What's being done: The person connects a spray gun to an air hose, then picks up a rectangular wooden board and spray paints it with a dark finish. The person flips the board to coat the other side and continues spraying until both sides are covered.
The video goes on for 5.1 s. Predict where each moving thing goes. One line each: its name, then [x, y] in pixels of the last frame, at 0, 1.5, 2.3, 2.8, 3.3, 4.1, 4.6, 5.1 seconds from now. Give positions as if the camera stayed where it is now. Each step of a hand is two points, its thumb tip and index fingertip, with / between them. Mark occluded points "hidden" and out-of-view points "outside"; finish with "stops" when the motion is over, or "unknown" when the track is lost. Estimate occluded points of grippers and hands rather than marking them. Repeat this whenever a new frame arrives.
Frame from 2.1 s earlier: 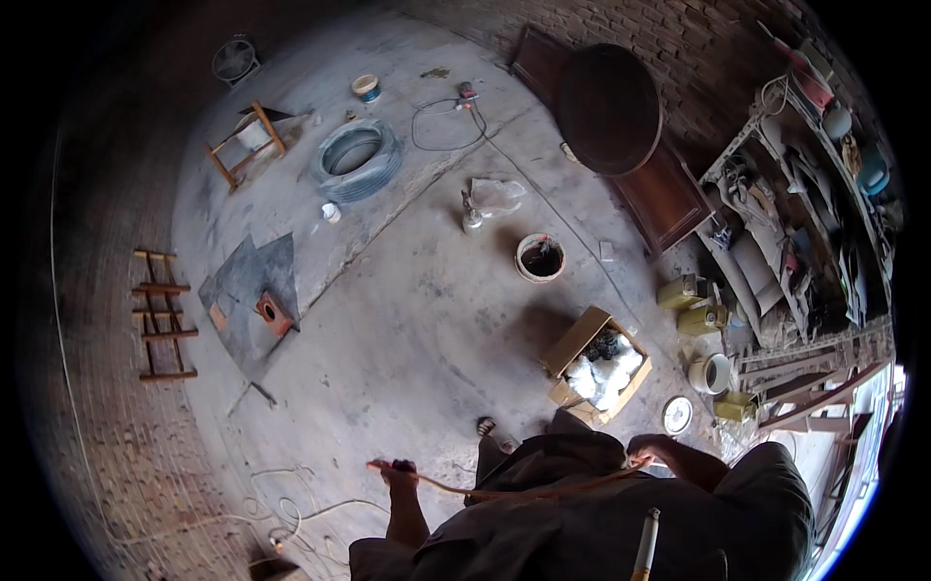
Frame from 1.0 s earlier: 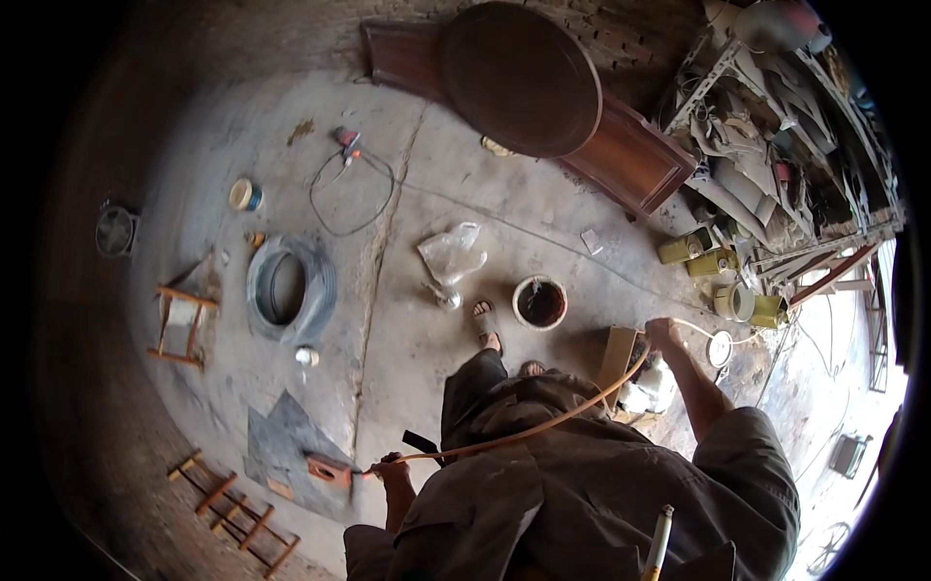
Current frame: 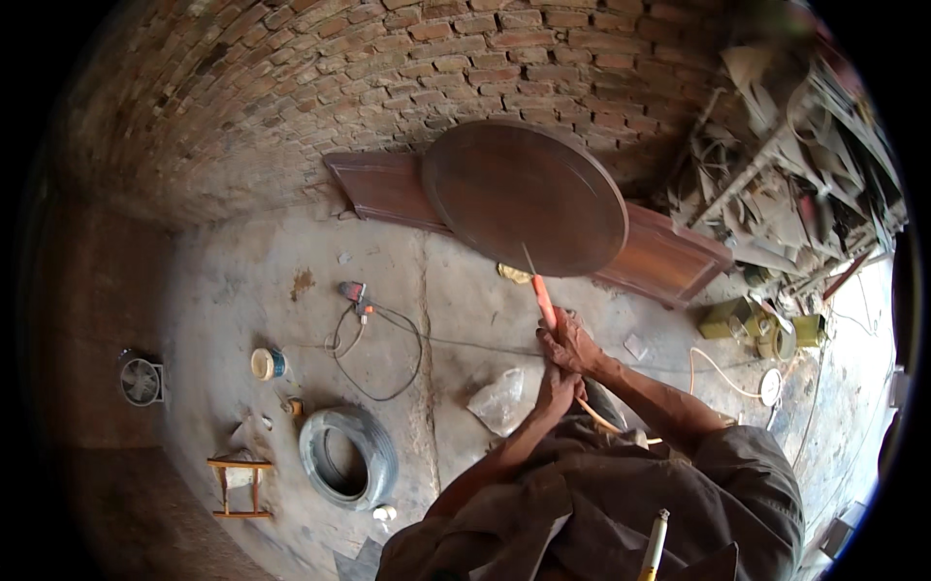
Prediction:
orange air blow gun: [544, 301] [481, 255] [671, 304] [631, 286] [705, 213] [500, 151] [421, 171] [528, 226]
orange air hose: [602, 421] [643, 362] [617, 370] [621, 361] [759, 284] [576, 183] [516, 186] [521, 205]
round dark wooden tabletop: [524, 199] [524, 199] [536, 215] [509, 249] [503, 253] [502, 255] [505, 274] [499, 271]
left hand: [578, 365]/[571, 353] [439, 352]/[439, 346] [513, 156]/[523, 123] [498, 197]/[510, 182] [498, 217]/[507, 201] [531, 221]/[529, 209] [536, 249]/[533, 237] [518, 250]/[517, 238]
right hand: [542, 335]/[546, 319] [474, 265]/[488, 271] [667, 297]/[662, 310] [632, 283]/[621, 298] [704, 207]/[708, 231] [500, 150]/[509, 160] [423, 173]/[427, 176] [525, 230]/[516, 227]

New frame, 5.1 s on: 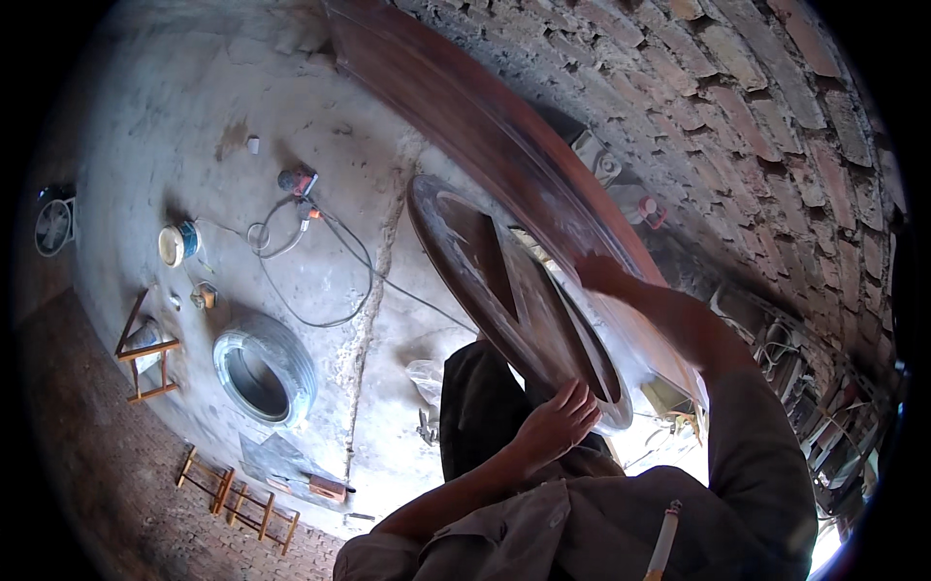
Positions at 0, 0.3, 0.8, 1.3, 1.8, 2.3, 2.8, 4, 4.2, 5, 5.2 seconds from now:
orange air blow gun: [586, 269] [502, 133] [615, 272] [490, 140] [398, 56] [436, 122] [656, 333] [658, 461] [649, 462] [661, 439] [669, 437]
orange air hose: [609, 281] [599, 283] [600, 278] [601, 272] [551, 221] [599, 276] hidden hidden [631, 551] [612, 524] [595, 504]
round dark wooden tabletop: [519, 298] [512, 302] [504, 303] [510, 290] [503, 293] [502, 295] [510, 307] [549, 306] [559, 305] [610, 274] [612, 282]
left hand: [584, 428]/[590, 406] [573, 429]/[581, 407] [555, 418]/[564, 396] [567, 411]/[578, 389] [558, 420]/[567, 398] [548, 426]/[561, 402] [520, 395]/[536, 379] [531, 333]/[564, 320] [545, 321]/[578, 307] [608, 257]/[631, 241] [617, 250]/[637, 223]
right hand: [580, 272]/[570, 253] [493, 149]/[498, 152] [626, 290]/[613, 282] [481, 147]/[471, 122] [397, 69]/[416, 64] [431, 133]/[429, 126] [657, 339]/[650, 355] [667, 471]/[637, 475] [659, 473]/[628, 473] [664, 449]/[638, 448] [668, 441]/[648, 438]

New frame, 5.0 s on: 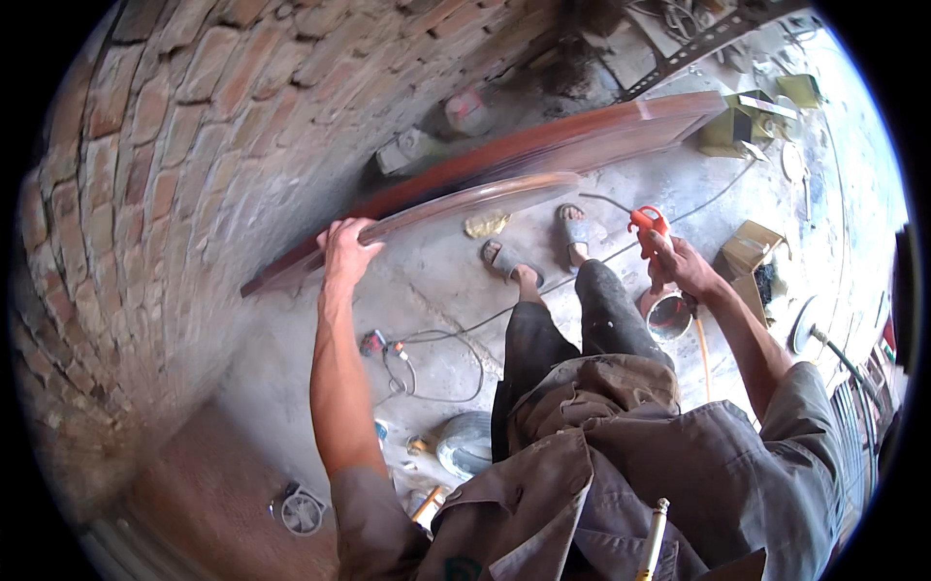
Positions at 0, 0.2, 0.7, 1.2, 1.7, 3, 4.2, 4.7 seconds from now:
orange air blow gun: [649, 222] [686, 195] [693, 195] [669, 213] [654, 198] [563, 369] [708, 561] [667, 569]
orange air hose: [704, 356] [686, 344] [694, 346] [680, 345] [676, 331] [676, 472] [721, 439] [695, 434]
round dark wooden tabletop: [448, 206] [464, 201] [449, 202] [451, 193] [455, 193] [508, 376] hidden hidden
left hand: [377, 246]/[371, 224] [373, 238]/[363, 213] [366, 216]/[354, 192] [364, 208]/[354, 186] [363, 207]/[353, 182] [571, 374]/[587, 330] [666, 373]/[655, 369] [743, 364]/[735, 367]
right hand: [656, 229]/[648, 255] [683, 202]/[674, 222] [689, 196]/[682, 218] [666, 218]/[660, 235] [641, 217]/[645, 206] [570, 456]/[563, 419] [682, 558]/[705, 540] [641, 560]/[658, 542]

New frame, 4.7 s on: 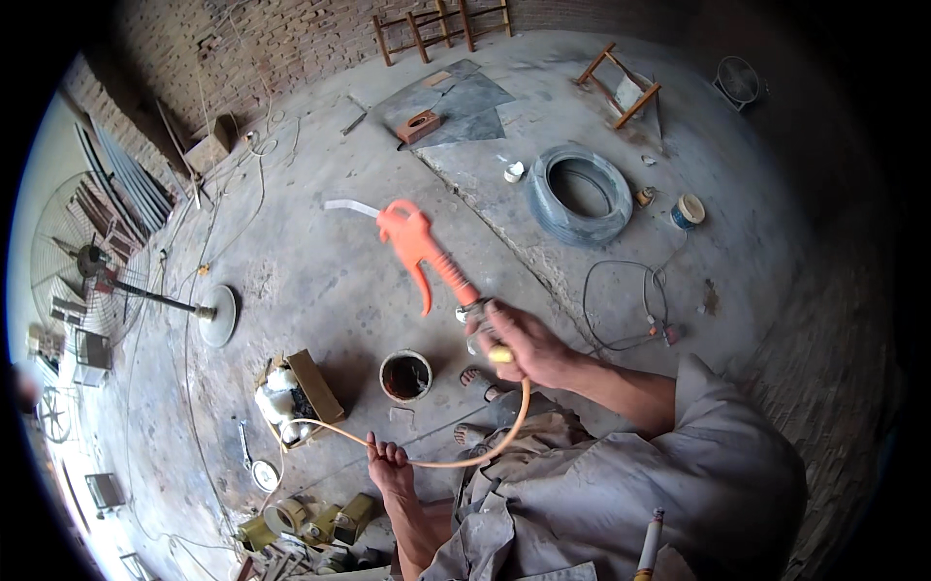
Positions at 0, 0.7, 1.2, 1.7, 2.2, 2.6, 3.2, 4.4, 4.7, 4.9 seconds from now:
orange air blow gun: [416, 243] [338, 462] [336, 434] [355, 368] [379, 367] [430, 342] [445, 317] [447, 342] [497, 359] [504, 365]
orange air hose: [451, 463] [469, 476] [289, 449] [337, 416] [359, 424] [369, 418] [387, 406] [389, 394] [409, 396] [424, 400]
left hand: [366, 439]/[373, 432] [355, 452]/[367, 443] [371, 428]/[383, 418] [418, 453]/[417, 436] [461, 450]/[461, 455] [461, 452]/[458, 469] [475, 441]/[479, 459] [489, 411]/[514, 428] [498, 414]/[524, 437] [507, 415]/[529, 437]
right hand: [488, 310]/[466, 338] [386, 483]/[380, 455] [416, 467]/[417, 448] [401, 422]/[419, 421] [396, 403]/[399, 410] [415, 358]/[419, 373] [430, 331]/[437, 353] [474, 350]/[469, 364] [506, 361]/[504, 374] [515, 367]/[513, 378]

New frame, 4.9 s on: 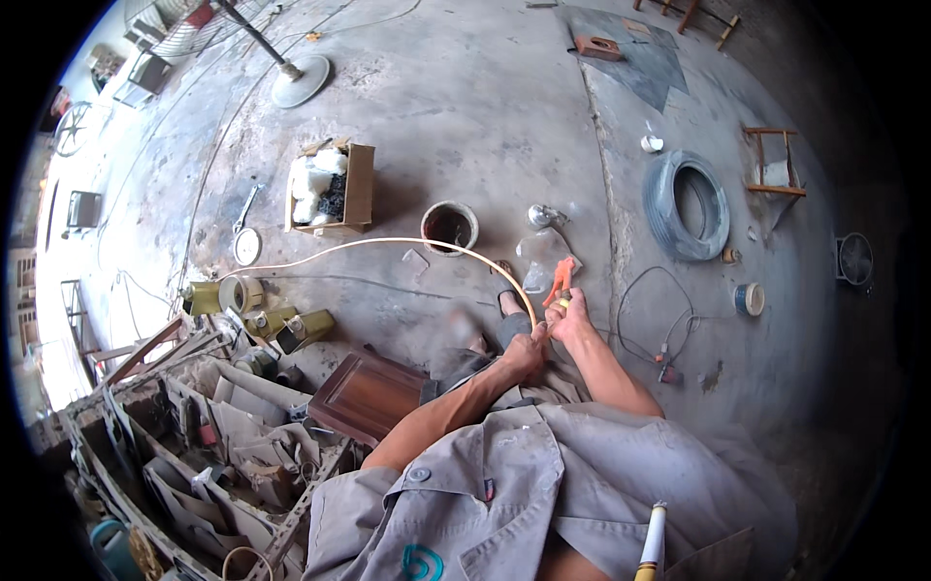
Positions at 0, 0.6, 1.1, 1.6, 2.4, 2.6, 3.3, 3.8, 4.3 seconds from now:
orange air blow gun: [561, 276] [552, 187] [474, 209] [427, 298] [449, 355] [447, 354] [434, 363] [434, 358] [388, 170]
orange air hose: [473, 254] [490, 236] [440, 227] [276, 330] [287, 367] [304, 370] [290, 371] [297, 373] [368, 211]
left hand: [543, 319]/[543, 353] [548, 302]/[547, 332] [531, 307]/[526, 322] [410, 312]/[394, 300] [443, 372]/[419, 361] [434, 364]/[413, 357] [417, 370]/[396, 368] [423, 356]/[412, 326] [512, 316]/[521, 300]
right hand: [569, 284]/[562, 293] [559, 229]/[545, 235] [516, 245]/[511, 258] [474, 303]/[466, 292] [491, 364]/[490, 353] [494, 367]/[499, 362] [488, 381]/[481, 356] [491, 375]/[489, 353] [449, 219]/[457, 228]

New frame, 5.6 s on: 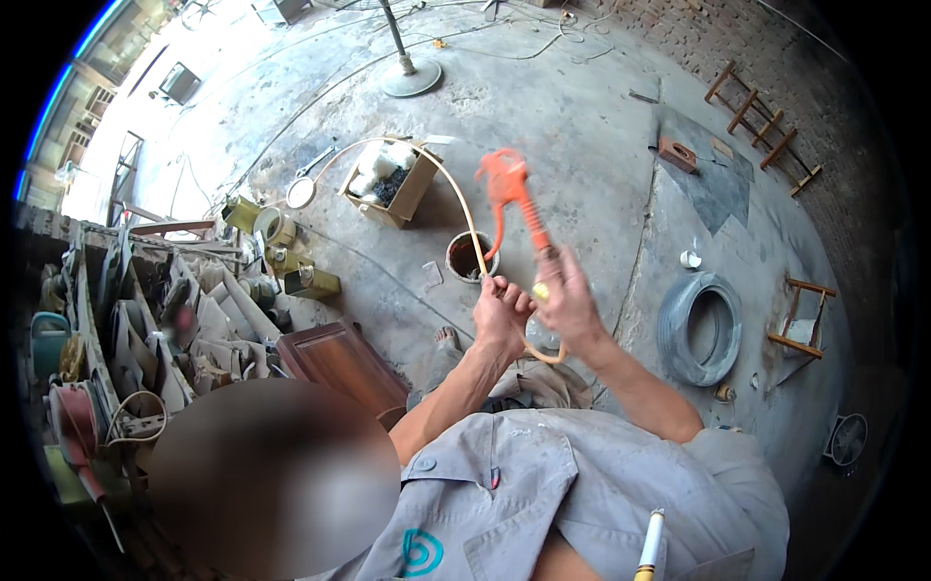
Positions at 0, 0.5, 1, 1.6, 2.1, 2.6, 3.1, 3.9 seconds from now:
orange air blow gun: [511, 189] [490, 233] [483, 259] [452, 281] [443, 275] [422, 280] [377, 257] [357, 374]
orange air hose: [463, 200] [466, 164] [464, 198] [445, 220] [470, 217] [462, 226] [465, 234] [485, 197]
left hand: [483, 272]/[504, 280] [504, 268]/[517, 261] [509, 281]/[530, 300] [465, 264]/[468, 280] [454, 259]/[461, 275] [431, 259]/[436, 282] [388, 243]/[403, 250] [349, 364]/[354, 364]
right hand: [542, 258]/[536, 269] [523, 280]/[522, 284] [521, 305]/[507, 319] [493, 347]/[503, 319] [495, 344]/[491, 328] [476, 333]/[476, 332] [517, 317]/[506, 325] [554, 299]/[553, 299]

